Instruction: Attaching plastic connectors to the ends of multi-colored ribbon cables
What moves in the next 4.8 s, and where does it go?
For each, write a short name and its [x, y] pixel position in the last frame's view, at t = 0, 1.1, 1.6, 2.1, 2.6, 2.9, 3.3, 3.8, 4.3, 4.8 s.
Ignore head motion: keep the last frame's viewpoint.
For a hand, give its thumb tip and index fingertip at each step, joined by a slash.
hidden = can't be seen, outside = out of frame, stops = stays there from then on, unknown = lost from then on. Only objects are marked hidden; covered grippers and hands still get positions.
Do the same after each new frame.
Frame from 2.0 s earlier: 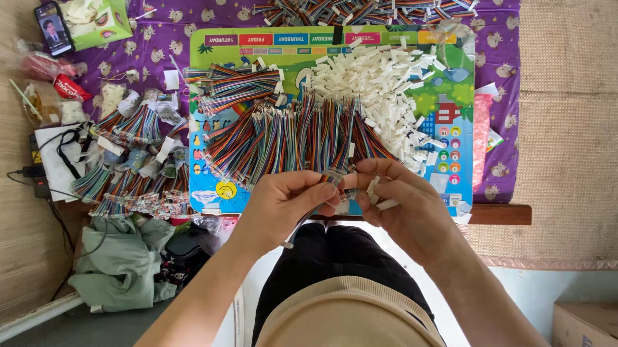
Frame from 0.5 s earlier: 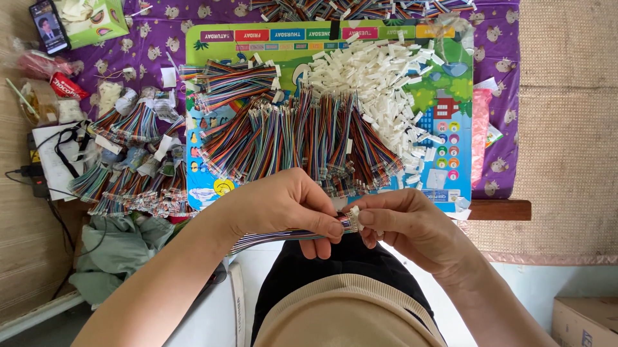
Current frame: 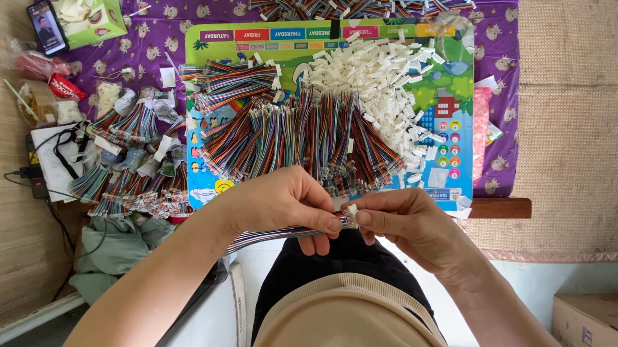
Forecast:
rainbow ribbon cable: [288, 231] [287, 235] [282, 244] [280, 241] [277, 252] [268, 249] [269, 243] [278, 240] [274, 229] [279, 213]
white plastic connector: [351, 216] [343, 225] [340, 232] [340, 238] [334, 244] [324, 243] [327, 238] [337, 232] [331, 225] [334, 207]
left hand: [338, 230]/[339, 234] [330, 228]/[330, 244] [328, 222]/[324, 234] [320, 227]/[312, 235] [327, 231]/[310, 252] [314, 237]/[310, 256] [314, 233]/[307, 248] [327, 231]/[327, 244] [322, 217]/[315, 227] [323, 207]/[323, 215]
right hand: [361, 219]/[349, 205] [349, 225]/[343, 217] [347, 230]/[337, 223] [346, 234]/[340, 230] [339, 236]/[335, 231] [328, 235]/[325, 229] [332, 228]/[329, 220] [341, 224]/[336, 216] [334, 222]/[329, 214] [336, 208]/[333, 200]

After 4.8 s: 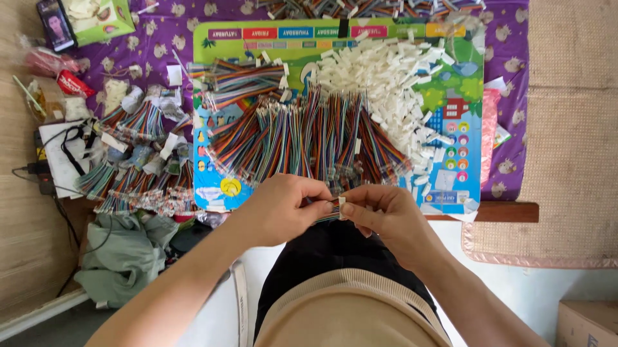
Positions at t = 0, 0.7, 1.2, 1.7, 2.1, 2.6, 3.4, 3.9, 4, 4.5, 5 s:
rainbow ribbon cable: [286, 212] [233, 95] stops
white plastic connector: [342, 207] [269, 87] stops
rainbow ribbon cable: hidden hidden [315, 147] [318, 163] [331, 148] [312, 174] [328, 240] [323, 236] [321, 233] [322, 235] [316, 238]
left hand: [330, 207]/[330, 215] [284, 162]/[271, 176] [326, 183]/[321, 184] [336, 172]/[344, 170] [349, 196]/[358, 189] [297, 122]/[313, 123] [362, 217]/[362, 227] [360, 211]/[359, 226] [358, 208]/[358, 220] [348, 210]/[350, 222] [340, 207]/[340, 223]
right hand: [343, 208]/[339, 200] [326, 184]/[318, 188] [345, 191]/[324, 204] [337, 214]/[337, 232] [344, 205]/[341, 217] [337, 226]/[350, 251] [359, 175]/[341, 184] [370, 175]/[358, 194] [362, 175]/[349, 195] [364, 173]/[353, 200] [359, 174]/[350, 215]

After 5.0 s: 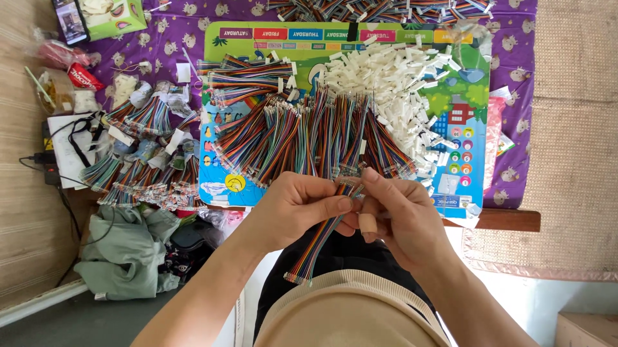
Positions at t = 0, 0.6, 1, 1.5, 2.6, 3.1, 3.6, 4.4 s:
rainbow ribbon cable: [323, 232] [325, 235] [319, 235] [318, 234] [315, 226] [313, 231] [311, 225] [303, 229]
white plastic connector: hidden hidden hidden hidden hidden [364, 195] [355, 196] [364, 217]
left hand: [348, 202]/[348, 218] [348, 206]/[352, 210] [351, 207]/[353, 213] [347, 205]/[348, 212] [349, 195]/[354, 205] [351, 225]/[352, 230] [347, 210]/[350, 216] [351, 229]/[351, 235]
right hand: [367, 171]/[357, 211] [360, 171]/[354, 200] [354, 168]/[347, 200] [358, 176]/[368, 223] [371, 176]/[356, 215] [359, 197]/[352, 182] [358, 200]/[349, 195] [371, 219]/[359, 205]

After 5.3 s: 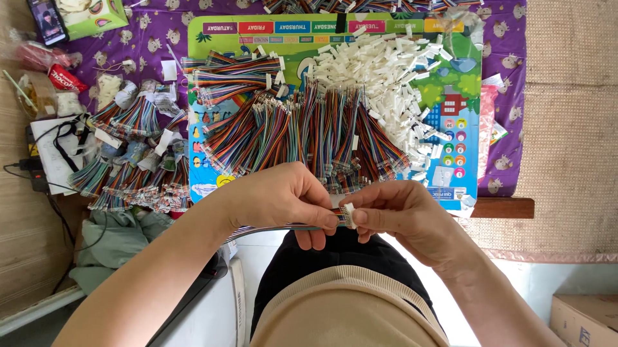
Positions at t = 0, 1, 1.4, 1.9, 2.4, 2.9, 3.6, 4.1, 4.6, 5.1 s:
rainbow ribbon cable: [288, 225] [280, 226] [278, 227] [282, 226] [282, 231] [288, 232] [294, 221] [239, 80] [225, 77] [225, 77]
white plastic connector: [349, 215] [341, 219] [340, 221] [344, 220] [344, 221] [347, 221] [348, 208] [294, 117] [255, 51] [255, 51]
left hand: [332, 225]/[337, 232] [329, 228]/[332, 235] [327, 228]/[330, 237] [331, 228]/[336, 235] [334, 230]/[335, 238] [330, 227]/[329, 246] [337, 213]/[325, 226] [283, 103]/[277, 108] [252, 169]/[235, 187] [318, 187]/[336, 183]
right hand: [356, 217]/[348, 205] [347, 220]/[340, 208] [350, 223]/[342, 213] [348, 222]/[342, 212] [350, 222]/[344, 211] [347, 221]/[344, 210] [346, 208]/[345, 197] [358, 183]/[351, 179] [341, 186]/[331, 185] [343, 198]/[338, 206]

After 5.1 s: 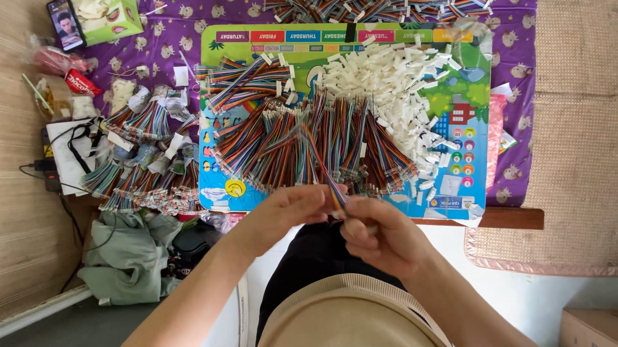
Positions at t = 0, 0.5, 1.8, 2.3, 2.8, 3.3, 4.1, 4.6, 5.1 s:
rainbow ribbon cable: [323, 172] [362, 164] [345, 236] [343, 245] [336, 247] [327, 251] [310, 232] [306, 226] [304, 229]
white plastic connector: [372, 229] [396, 224] hidden hidden hidden hidden [356, 211] [355, 208] [361, 211]
left hand: [326, 194]/[343, 191] [355, 191]/[365, 189] [376, 216]/[377, 218] [373, 223]/[374, 227] [367, 226]/[365, 232] [370, 224]/[368, 226] [352, 231]/[359, 235] [355, 231]/[360, 231] [349, 233]/[351, 232]
right hand: [350, 206]/[344, 213] [379, 196]/[377, 203] [381, 175]/[380, 203] [381, 178]/[367, 211] [383, 190]/[370, 216] [373, 188]/[364, 196] [359, 230]/[353, 205] [366, 215]/[352, 198] [369, 217]/[358, 212]

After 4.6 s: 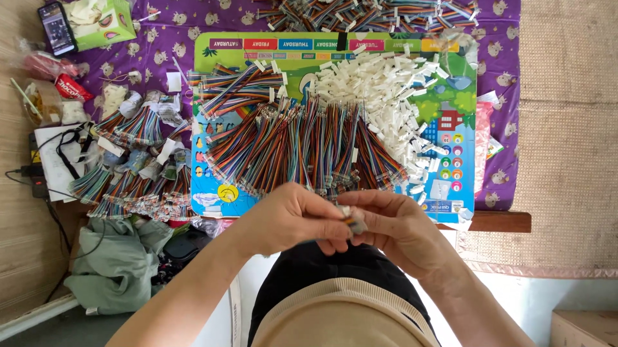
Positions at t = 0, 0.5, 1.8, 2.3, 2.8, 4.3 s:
rainbow ribbon cable: [299, 229] [297, 232] [290, 233] [289, 227] [290, 235] [292, 214]
white plastic connector: [348, 212] [354, 214] [351, 226] [349, 220] [350, 226] [342, 207]
left hand: [348, 234]/[352, 234] [341, 236]/[344, 235] [333, 235]/[339, 238] [334, 230]/[340, 233] [336, 231]/[341, 242] [331, 211]/[329, 222]
right hand: [358, 218]/[344, 202] [362, 221]/[350, 215] [363, 227]/[352, 221] [356, 224]/[349, 216] [356, 230]/[350, 223] [343, 212]/[342, 207]

